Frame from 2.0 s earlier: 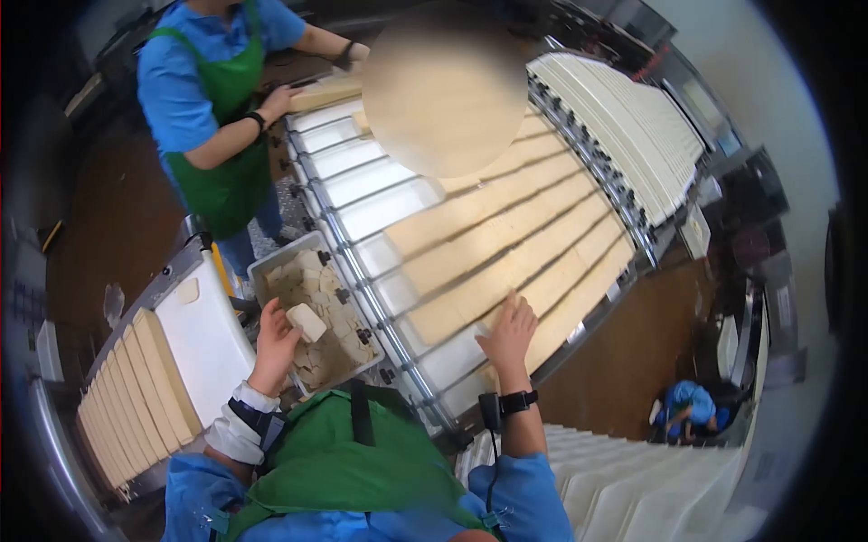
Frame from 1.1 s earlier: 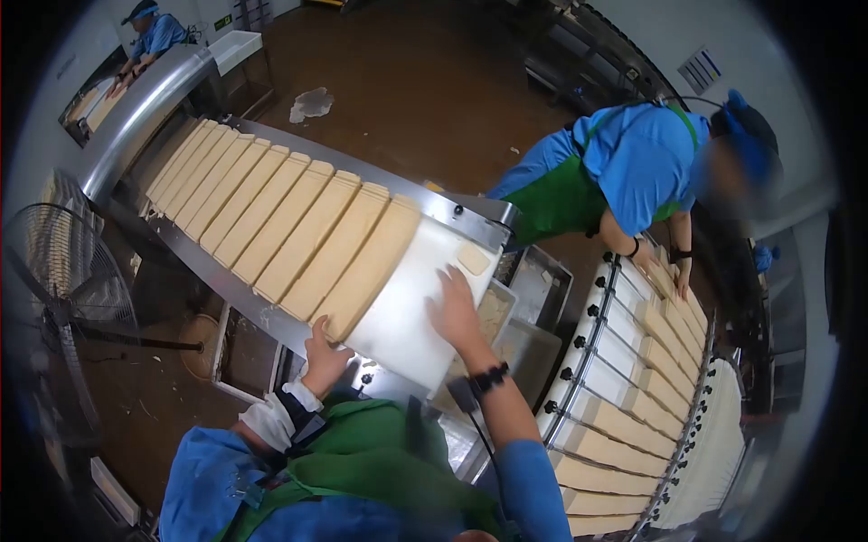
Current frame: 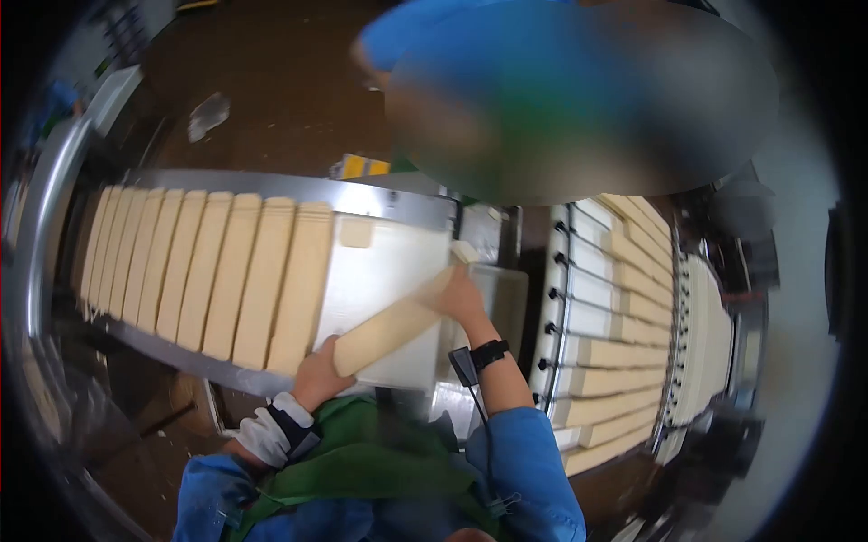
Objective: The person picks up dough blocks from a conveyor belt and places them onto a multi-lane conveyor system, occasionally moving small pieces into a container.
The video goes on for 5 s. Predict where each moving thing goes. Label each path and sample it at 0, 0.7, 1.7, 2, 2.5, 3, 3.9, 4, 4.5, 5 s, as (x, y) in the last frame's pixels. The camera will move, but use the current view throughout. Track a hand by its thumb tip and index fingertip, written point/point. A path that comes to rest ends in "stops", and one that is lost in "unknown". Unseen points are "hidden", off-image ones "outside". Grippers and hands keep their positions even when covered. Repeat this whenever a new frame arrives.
long dough block: (393, 325) (585, 319) (622, 329) stops
long dough block: (264, 282) (264, 282) (264, 282) (264, 282) (264, 282) (264, 282) (321, 301) (321, 295) (403, 321) (589, 437)
short dough chunk: hidden hidden (579, 310) (585, 318) (583, 348) hidden hidden hidden hidden hidden
left hand: (352, 381)/(335, 339) (543, 329)/(551, 293) (555, 310)/(557, 283) (548, 311)/(546, 282) (501, 362)/(506, 346) (359, 381)/(336, 368) (326, 385)/(307, 347) (326, 384)/(306, 347) (355, 369)/(339, 323) (482, 430)/(496, 390)
right hand: (419, 297)/(443, 271) (596, 324)/(606, 302) (584, 317)/(598, 312) (579, 324)/(596, 316) (565, 346)/(598, 343) (582, 330)/(609, 322) (320, 243)/(334, 215) (322, 237)/(336, 208) (425, 308)/(452, 268) (563, 434)/(579, 417)

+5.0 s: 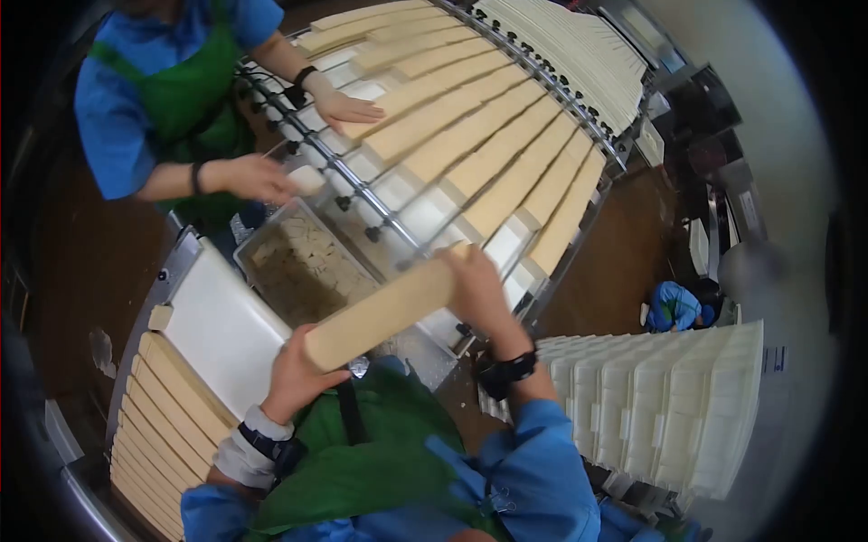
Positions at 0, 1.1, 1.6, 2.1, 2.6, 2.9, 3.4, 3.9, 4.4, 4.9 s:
long dough block: (384, 313) (556, 233) (541, 238) (571, 206) (571, 206) (571, 206) (571, 206) (571, 206) hidden hidden
long dough block: (165, 413) (165, 413) (165, 413) (165, 413) (165, 413) (165, 413) (165, 413) (165, 413) (201, 393) (205, 384)
left hand: (342, 373)/(315, 329) (459, 319)/(438, 291) (447, 330)/(441, 285) (348, 324)/(313, 298) (341, 319)/(314, 307) (329, 327)/(302, 317) (320, 345)/(297, 339) (273, 407)/(252, 413) (257, 437)/(235, 427) (252, 430)/(237, 415)
right hand: (444, 287)/(437, 257) (491, 301)/(501, 284) (473, 308)/(488, 260) (458, 248)/(475, 203) (449, 243)/(473, 195) (451, 230)/(456, 203) (458, 249)/(471, 199) (312, 290)/(295, 257) (168, 361)/(147, 335) (165, 351)/(155, 325)

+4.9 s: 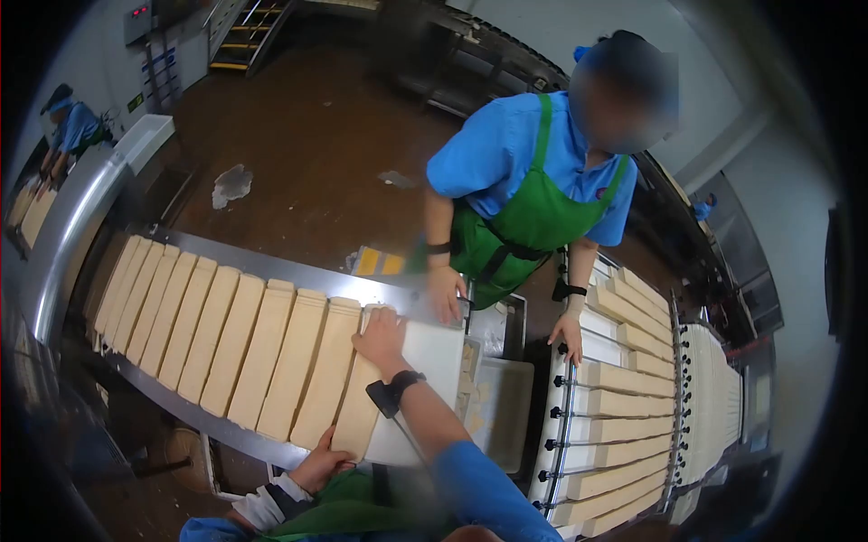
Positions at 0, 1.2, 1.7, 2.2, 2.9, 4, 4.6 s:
long dough block: (364, 393) (562, 460) (569, 458) (557, 458) (620, 445) stops
left hand: (352, 455)/(339, 426) (546, 481)/(555, 447) (550, 460)/(553, 435) (528, 461)/(535, 439) (516, 455)/(520, 431) (508, 457)/(500, 437) (484, 458)/(475, 441)
right hand: (359, 332)/(376, 310) (589, 458)/(599, 443) (574, 467)/(583, 466) (545, 466)/(585, 449) (574, 439)/(602, 422) (559, 455)/(588, 441) (564, 457)/(596, 440)

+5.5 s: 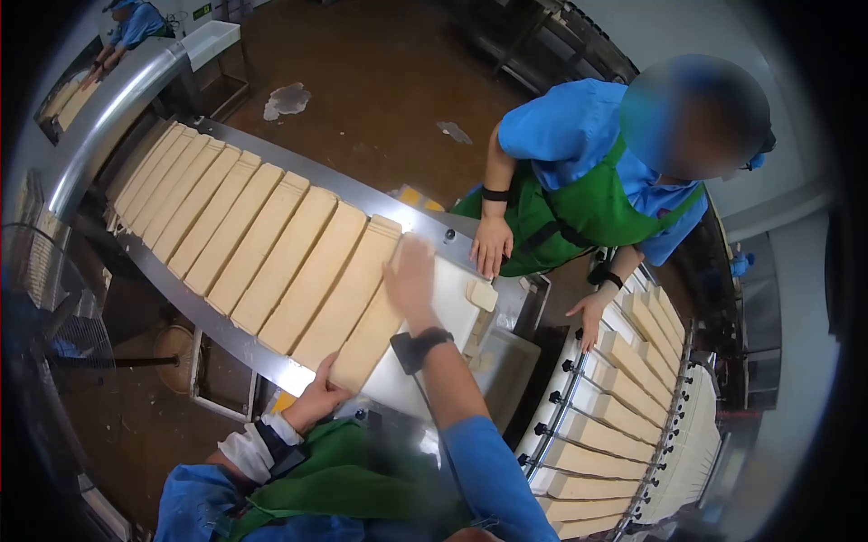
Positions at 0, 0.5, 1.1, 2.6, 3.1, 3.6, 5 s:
long dough block: (373, 328) (379, 313) (465, 392) (560, 537) (556, 535) (578, 535) (578, 535)
long dough block: (315, 275) (315, 275) (315, 275) (315, 275) (315, 275) (315, 275) (385, 321)
short dough chunk: hidden hidden hidden hidden (513, 531) (560, 494) hidden
left hand: (352, 397)/(337, 355) (358, 391)/(350, 354) (382, 395)/(381, 355) (513, 531)/(515, 517) (496, 536)/(507, 523) (499, 450)/(502, 422) (363, 395)/(345, 355)
right hand: (386, 263)/(409, 237) (397, 266)/(417, 247) (472, 384)/(480, 361) (507, 534)/(511, 540) (500, 536)/(514, 534) (555, 499)/(565, 496) (394, 327)/(407, 297)

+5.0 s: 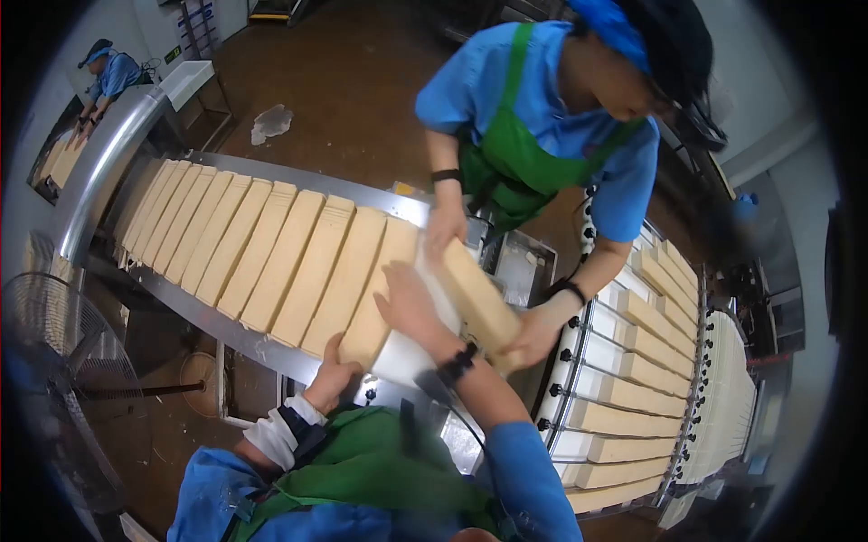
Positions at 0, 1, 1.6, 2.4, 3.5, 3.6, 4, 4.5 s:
long dough block: (377, 298) (389, 312) (436, 340) (591, 454) (643, 454) (643, 454) (643, 454) hidden
small dough slice: hidden hidden hidden hidden (542, 432) (539, 395) hidden hidden
short dough chunk: hidden hidden hidden hidden (561, 442) (602, 418) (601, 383) hidden
left hand: (361, 368)/(342, 334) (370, 371)/(359, 336) (395, 363)/(384, 328) (538, 469)/(550, 432) (530, 439)/(556, 412) (527, 410)/(546, 374) (476, 386)/(483, 352) (372, 373)/(359, 349)
right hand: (378, 295)/(386, 265) (398, 248)/(412, 232) (489, 343)/(490, 319) (598, 455)/(613, 439) (555, 445)/(590, 430) (587, 423)/(621, 410) (583, 380)/(621, 377) (583, 350)/(625, 346)

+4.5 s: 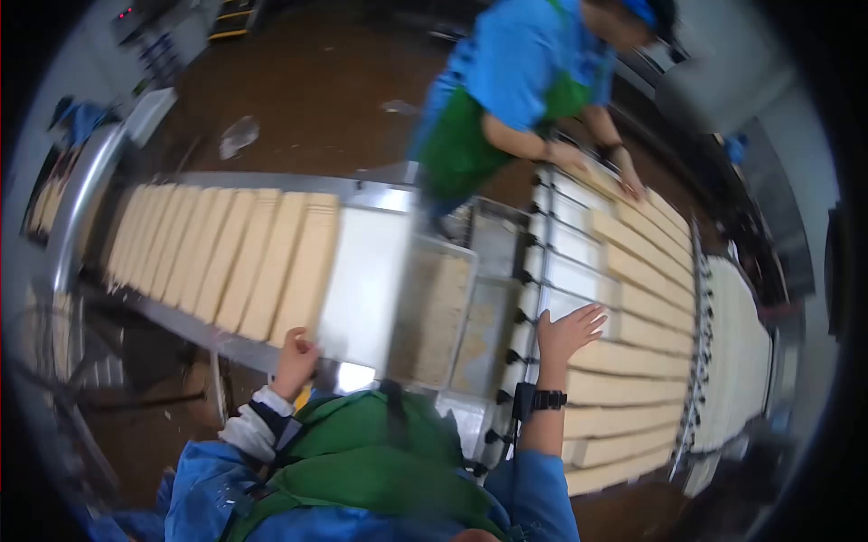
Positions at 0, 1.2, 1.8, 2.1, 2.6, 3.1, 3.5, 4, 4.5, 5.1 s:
long dough block: (309, 268) (339, 288) (407, 305) (541, 298) (568, 306) (576, 310) (598, 313) (597, 316) (607, 322) (607, 322)
left hand: (317, 353)/(304, 331) (313, 349)/(307, 314) (368, 334)/(354, 301) (498, 307)/(503, 266) (548, 314)/(553, 268) (552, 301)/(549, 257) (552, 296)/(540, 280) (529, 292)/(533, 281) (460, 298)/(448, 272) (335, 350)/(316, 328)
right hand: (543, 311)/(593, 303) (350, 235)/(371, 211) (462, 302)/(464, 276) (575, 319)/(590, 288) (597, 305)/(609, 304) (605, 306)/(619, 310) (560, 310)/(566, 316) (547, 295)/(567, 296) (546, 343)/(572, 340) (518, 303)/(557, 282)

